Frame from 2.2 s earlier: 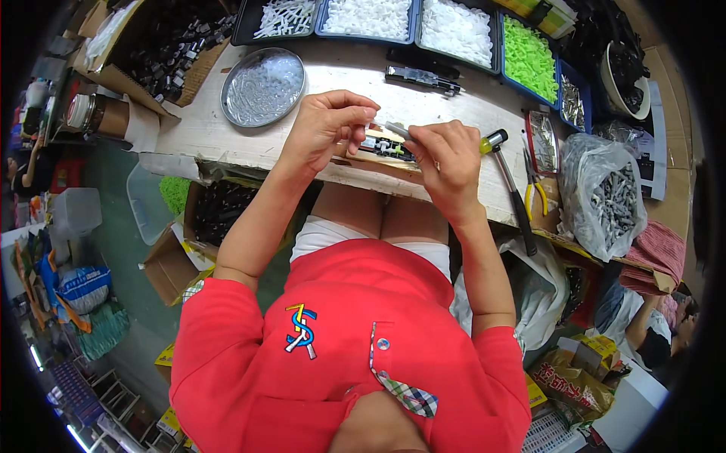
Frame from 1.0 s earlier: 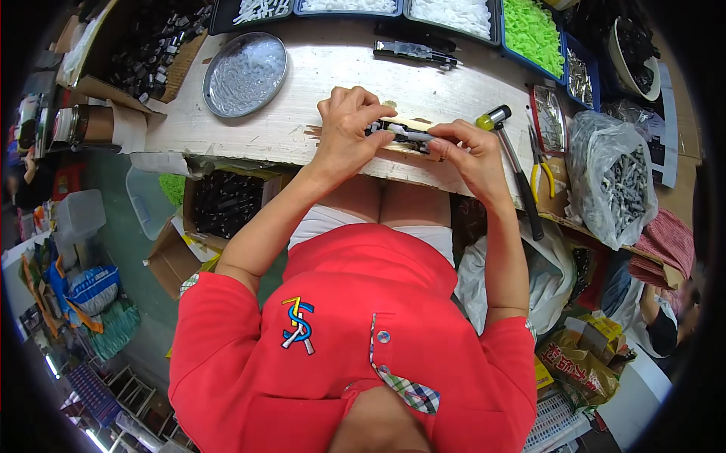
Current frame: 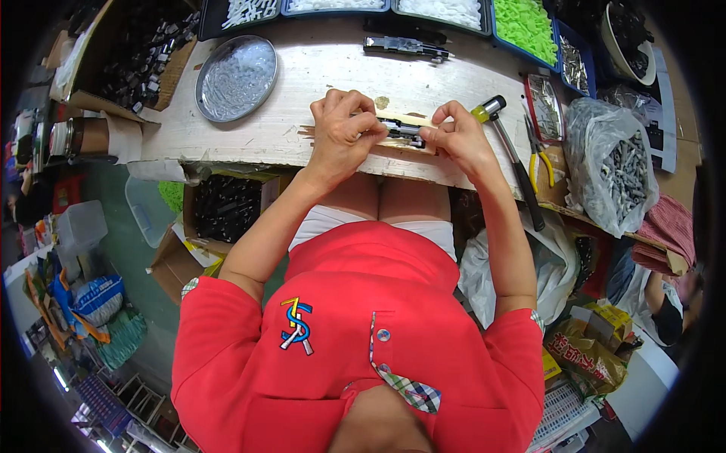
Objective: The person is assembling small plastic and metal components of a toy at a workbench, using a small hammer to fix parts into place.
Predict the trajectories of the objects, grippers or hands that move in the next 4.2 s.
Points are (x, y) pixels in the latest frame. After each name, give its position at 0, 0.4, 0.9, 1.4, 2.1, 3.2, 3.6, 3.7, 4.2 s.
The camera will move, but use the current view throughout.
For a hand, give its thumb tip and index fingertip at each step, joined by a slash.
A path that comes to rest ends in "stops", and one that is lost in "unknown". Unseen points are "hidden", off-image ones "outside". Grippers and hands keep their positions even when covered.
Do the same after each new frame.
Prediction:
black toy gun cover half: hidden hidden hidden hidden hidden (497, 11) (402, 71) (387, 89) (375, 120)
left hand: (381, 135)/(379, 132) (378, 137)/(376, 136) (377, 143)/(376, 139) (377, 143)/(375, 139) (380, 145)/(379, 141) (378, 124)/(373, 109) (370, 96)/(379, 77) (355, 100)/(366, 87) (353, 137)/(353, 92)
right hand: (422, 134)/(435, 127) (415, 134)/(430, 130) outside unknown

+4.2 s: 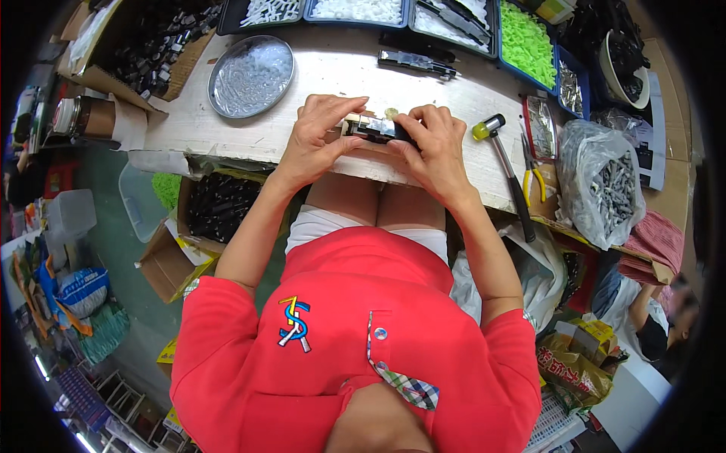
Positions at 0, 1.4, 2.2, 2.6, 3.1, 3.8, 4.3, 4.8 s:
small hammer with yellow and black head: (506, 168) (482, 159) (451, 165) (452, 172) (425, 160) (403, 125) (498, 158) (493, 159)
black toy gun body with mechanism: (381, 134) (381, 134) (381, 134) (381, 134) (381, 134) (381, 134) (404, 139) (420, 74)
black toy gun cover half: (382, 129) (396, 135) (396, 135) (396, 135) (396, 135) (396, 135) (405, 136) (420, 72)
left hand: (361, 143)/(366, 100) (351, 138)/(395, 136) (360, 137)/(395, 137) (360, 136)/(394, 137) (356, 135)/(387, 98) (392, 178)/(404, 160) (381, 137)/(396, 123) (388, 75)/(389, 74)
right hand: (396, 145)/(397, 122) (482, 162)/(483, 148) (446, 170)/(449, 165) (451, 171)/(449, 161) (424, 158)/(422, 148) (398, 117)/(397, 112) (489, 149)/(492, 141) (460, 12)/(458, 9)

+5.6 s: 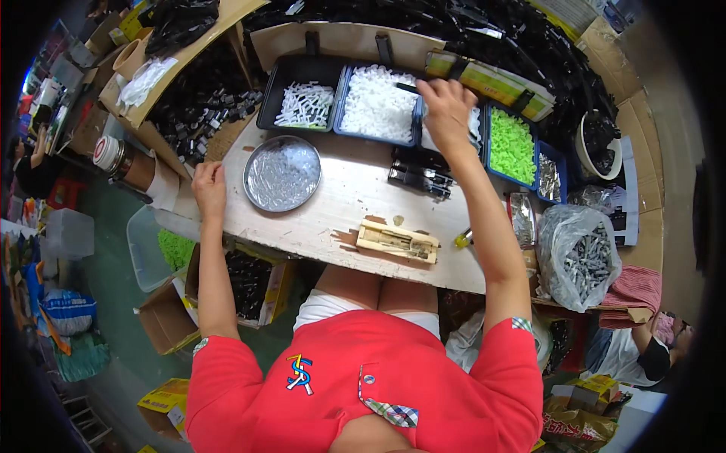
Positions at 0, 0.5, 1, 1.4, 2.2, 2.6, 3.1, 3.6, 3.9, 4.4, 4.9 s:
handful of black plastic shells: hidden hidden hidden hidden outside outside outside outside outside (321, 54) (318, 70)
left hand: (219, 169)/(217, 164) (216, 149)/(214, 140) (212, 154)/(211, 145) (210, 157)/(208, 149) (211, 160)/(211, 155) stops
right hand: (433, 104)/(419, 87) (422, 55)/(413, 46) (353, 18)/(346, 11) outside (291, 7)/outside (294, 9)/outside outside outside outside (329, 99)/(323, 98) (333, 108)/(327, 111)

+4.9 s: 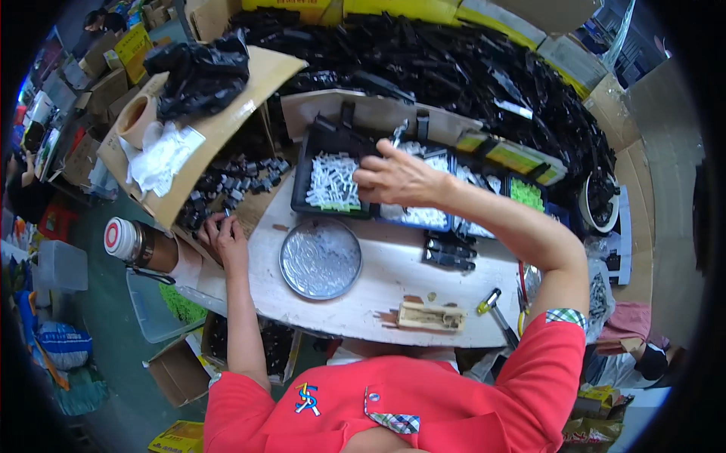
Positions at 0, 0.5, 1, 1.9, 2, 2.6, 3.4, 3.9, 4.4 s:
black toy gun shell half: hidden hidden hidden (440, 307) (437, 307) (424, 306) stops
handful of black plastic shells: (361, 145) (393, 167) (413, 173) stops
small black and silver block: hidden hidden hidden (232, 226) (235, 231) (252, 266) (406, 302) stops
right hand: (378, 191)/(371, 193) (428, 178)/(410, 178) (415, 103)/(415, 92) (446, 318)/(452, 294) (439, 318)/(445, 294) (398, 323)/(404, 287) (444, 306)/(442, 302) (442, 304)/(440, 301) (468, 295)/(466, 291)

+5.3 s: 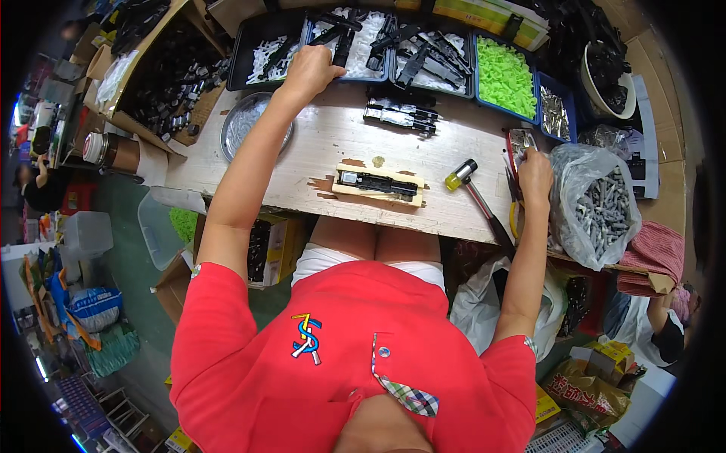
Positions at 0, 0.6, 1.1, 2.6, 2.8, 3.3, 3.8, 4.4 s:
small white plastic piece: hidden (341, 64) (364, 108) (359, 165) (361, 174) hidden hidden hidden
left hand: (342, 72)/(326, 68) (338, 70)/(339, 64) (361, 109)/(366, 101) (356, 166)/(357, 152) (355, 172)/(357, 161) (366, 176)/(358, 167) (410, 115)/(406, 109) (414, 73)/(414, 71)
right hand: (529, 160)/(529, 158) (532, 159)/(529, 158) (498, 149)/(496, 144) (379, 172)/(380, 170) (373, 177)/(372, 175) (381, 172)/(381, 166) (517, 155)/(518, 151) (526, 152)/(525, 151)

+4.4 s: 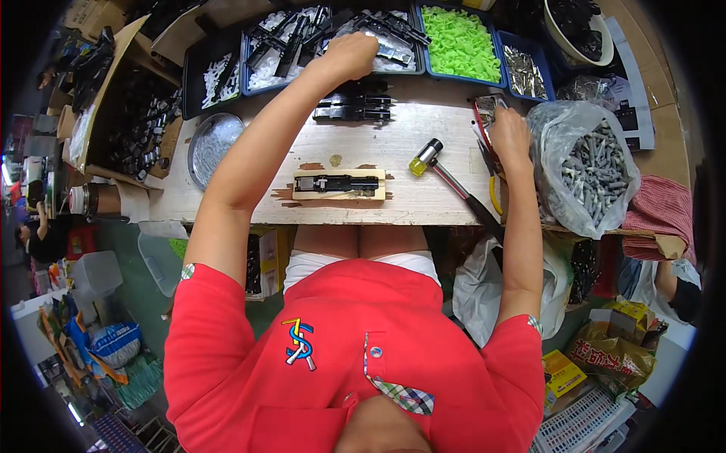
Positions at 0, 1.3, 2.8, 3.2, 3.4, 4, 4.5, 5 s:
small white plastic disc: (371, 35) (340, 169) hidden hidden hidden hidden hidden hidden
small green plastic piece: hidden hidden hidden hidden hidden hidden (486, 42) (454, 102)
left hand: (362, 61)/(362, 58) (334, 171)/(343, 167) (351, 158)/(350, 146) (454, 59)/(455, 56) (457, 60)/(457, 59) (466, 58)/(466, 57) (473, 56)/(476, 54) (446, 109)/(454, 101)
right hand: (501, 119)/(500, 118) (346, 164)/(345, 161) (436, 139)/(433, 132) (495, 133)/(495, 129) (497, 135)/(495, 132) (504, 141)/(496, 132) (507, 140)/(504, 132) (485, 134)/(485, 127)

